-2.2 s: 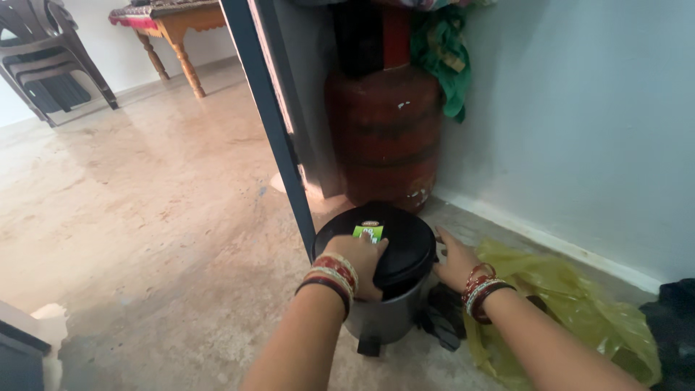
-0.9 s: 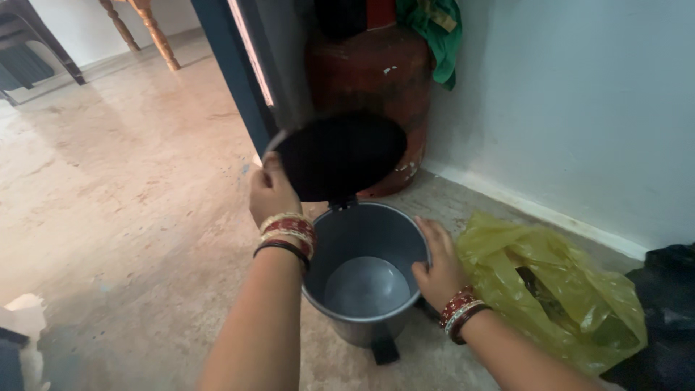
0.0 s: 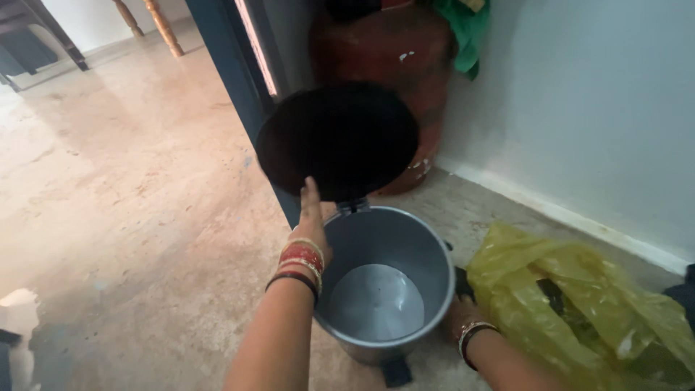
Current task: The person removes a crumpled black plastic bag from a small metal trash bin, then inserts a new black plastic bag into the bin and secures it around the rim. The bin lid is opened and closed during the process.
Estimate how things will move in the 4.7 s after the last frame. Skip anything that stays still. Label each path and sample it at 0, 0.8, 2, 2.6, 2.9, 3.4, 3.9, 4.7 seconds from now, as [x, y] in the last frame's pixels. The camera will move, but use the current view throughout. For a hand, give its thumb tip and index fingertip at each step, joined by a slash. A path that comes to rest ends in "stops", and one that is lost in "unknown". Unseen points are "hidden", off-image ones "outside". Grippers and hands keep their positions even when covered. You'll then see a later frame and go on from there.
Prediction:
grey pedal bin with black lid: [380, 285] [386, 302] [383, 305] [387, 310] [385, 306] [382, 289] [376, 260] [406, 266]
dark grey cloth rag: [462, 285] [403, 290] [361, 277] [349, 289] [368, 328] [345, 320] [582, 240] outside
left hand: [316, 249]/[306, 180] [371, 233]/[393, 210] [370, 233]/[379, 209] [370, 233]/[383, 213] [352, 230]/[377, 210] [343, 220]/[361, 203] [320, 258]/[307, 235] [394, 249]/[376, 225]
right hand: [437, 306]/[440, 292] [404, 311]/[372, 286] [350, 276]/[346, 275] [361, 292]/[337, 269] [375, 345]/[373, 328] [345, 297]/[327, 302] [580, 205]/[548, 213] outside

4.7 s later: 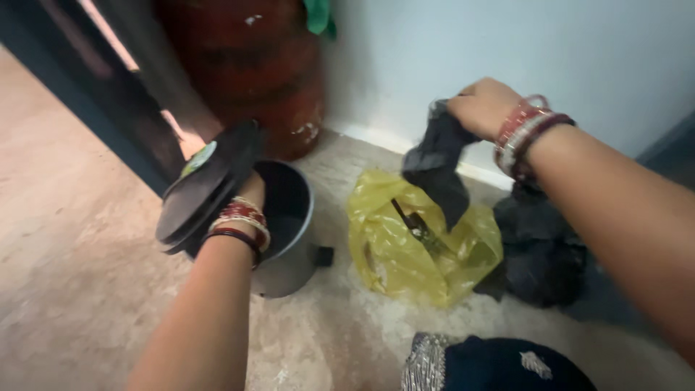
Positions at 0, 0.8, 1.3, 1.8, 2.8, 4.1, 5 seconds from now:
grey pedal bin with black lid: [274, 230] [281, 235] [278, 240] [259, 238] [272, 229] [270, 242] [273, 242]
dark grey cloth rag: [439, 161] [444, 176] [386, 140] [294, 158] [290, 265] [248, 287] [261, 268]
left hand: [258, 217]/[240, 198] [324, 127]/[285, 138] [324, 149]/[307, 124] [257, 110]/[274, 112] [225, 194]/[216, 147] [237, 191]/[249, 132] [258, 186]/[277, 137]
right hand: [464, 102]/[469, 105] [449, 101]/[452, 97] outside [328, 152]/[335, 123] [321, 261]/[298, 252] [248, 294]/[235, 288] [252, 273]/[252, 264]

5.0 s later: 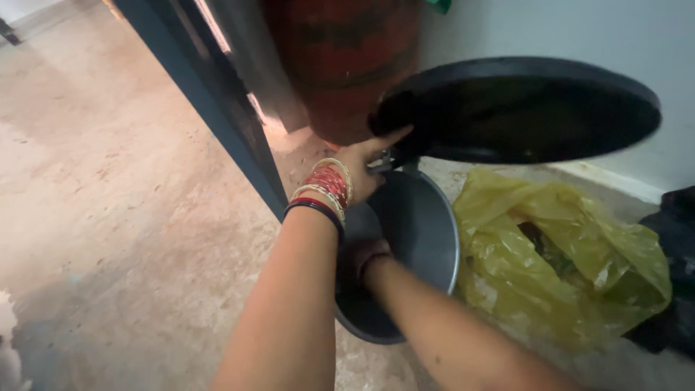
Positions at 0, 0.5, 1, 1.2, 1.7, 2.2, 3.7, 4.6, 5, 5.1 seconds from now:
grey pedal bin with black lid: [391, 252] [379, 254] [374, 258] [373, 253] [375, 249] [372, 247] [381, 250] [391, 255] [388, 253] [393, 255]
dark grey cloth rag: [347, 266] [343, 222] [336, 229] [357, 247] [355, 251] [332, 277] [390, 172] [394, 206] [393, 262] [379, 298]
left hand: [376, 182]/[409, 125] [361, 181]/[385, 122] [356, 182]/[380, 125] [346, 179]/[370, 124] [352, 177]/[378, 121] [356, 177]/[378, 121] [377, 175]/[393, 122] [392, 181]/[408, 126] stops
right hand: [340, 272]/[337, 260] [335, 217]/[343, 204] [337, 231]/[332, 224] [357, 264]/[358, 249] [358, 260]/[352, 231] [301, 281]/[305, 272] [383, 206]/[369, 197] [431, 244]/[428, 237] [407, 277]/[411, 270] [390, 306]/[397, 304]

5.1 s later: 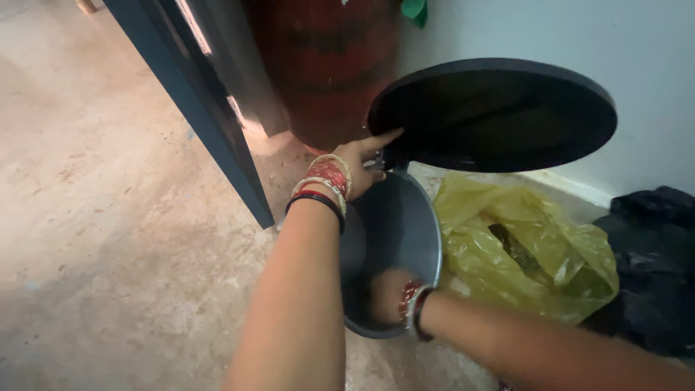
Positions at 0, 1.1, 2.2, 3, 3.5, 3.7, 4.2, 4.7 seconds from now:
grey pedal bin with black lid: [380, 250] [375, 253] [360, 245] [373, 277] [374, 281] [367, 267] [359, 250] [372, 243]
dark grey cloth rag: [363, 295] [347, 288] [573, 196] [441, 80] [419, 170] [413, 202] stops
left hand: [378, 176]/[400, 127] [378, 174]/[395, 132] [332, 170]/[334, 126] [326, 210]/[318, 171] [323, 210]/[317, 168] [319, 200]/[315, 159] [317, 182]/[288, 135] [383, 179]/[355, 141]
right hand: [375, 301]/[381, 300] [358, 298]/[354, 293] [649, 90]/[638, 111] outside [441, 89]/[427, 89] [418, 110]/[400, 125] [409, 201]/[395, 178] [418, 177]/[414, 161]

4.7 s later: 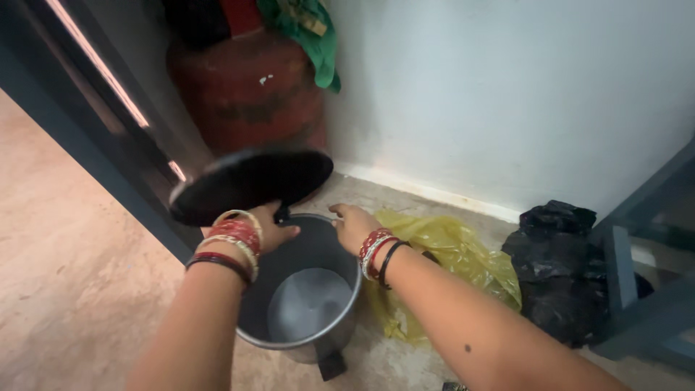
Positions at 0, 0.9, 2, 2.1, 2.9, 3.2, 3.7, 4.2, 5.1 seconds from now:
grey pedal bin with black lid: [302, 287] [339, 296] [377, 290] [375, 291] [347, 302] [291, 364] stops
black plastic bin bag: [556, 285] [541, 282] [582, 218] [582, 213] [390, 165] [282, 226] [268, 267] [275, 278] [274, 274]
left hand: [299, 230]/[275, 199] [287, 165]/[260, 193] [301, 134]/[251, 133] [309, 134]/[252, 133] [283, 126]/[241, 120] [216, 184]/[193, 156] [217, 211]/[180, 204] [195, 209]/[156, 184] [221, 223]/[227, 201]
right hand: [335, 221]/[331, 208] [512, 254]/[515, 254] [553, 193]/[546, 186] [547, 185]/[532, 180] [354, 99]/[354, 83] [302, 152]/[283, 137] [304, 177]/[306, 174] [329, 183]/[331, 192] [322, 189]/[325, 175]

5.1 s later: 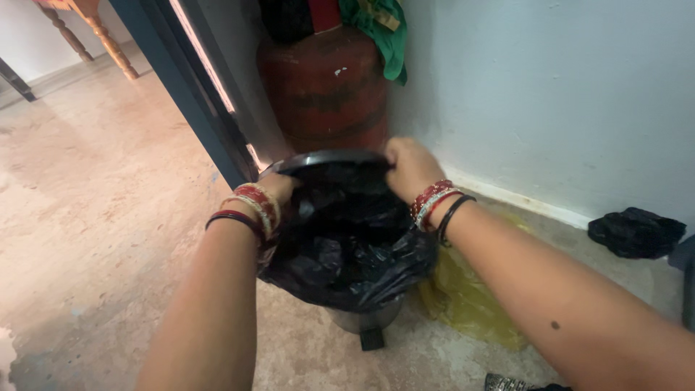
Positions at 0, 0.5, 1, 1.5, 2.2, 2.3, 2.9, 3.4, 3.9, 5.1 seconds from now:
grey pedal bin with black lid: [358, 310] [369, 291] [364, 286] [363, 244] [353, 237] [354, 239] [353, 242] [359, 255] [366, 257] [357, 263]
black plastic bin bag: [347, 239] [348, 236] [363, 258] [367, 266] [377, 266] [375, 266] [373, 268] [364, 247] [367, 257] [356, 279]
left hand: [296, 198]/[301, 180] [294, 228]/[279, 193] [320, 252]/[295, 203] [320, 236]/[304, 200] [327, 238]/[298, 195] [327, 245]/[300, 197] [321, 244]/[302, 196] [296, 268]/[296, 220] [305, 271]/[313, 244] [303, 263]/[294, 247]
right hand: [391, 174]/[394, 162] [414, 224]/[390, 207] [397, 230]/[383, 230] [355, 258]/[364, 248] [361, 295]/[363, 286] [359, 290]/[362, 280] [372, 246]/[363, 242] [404, 181]/[381, 177] [410, 203]/[401, 204] [424, 226]/[417, 220]

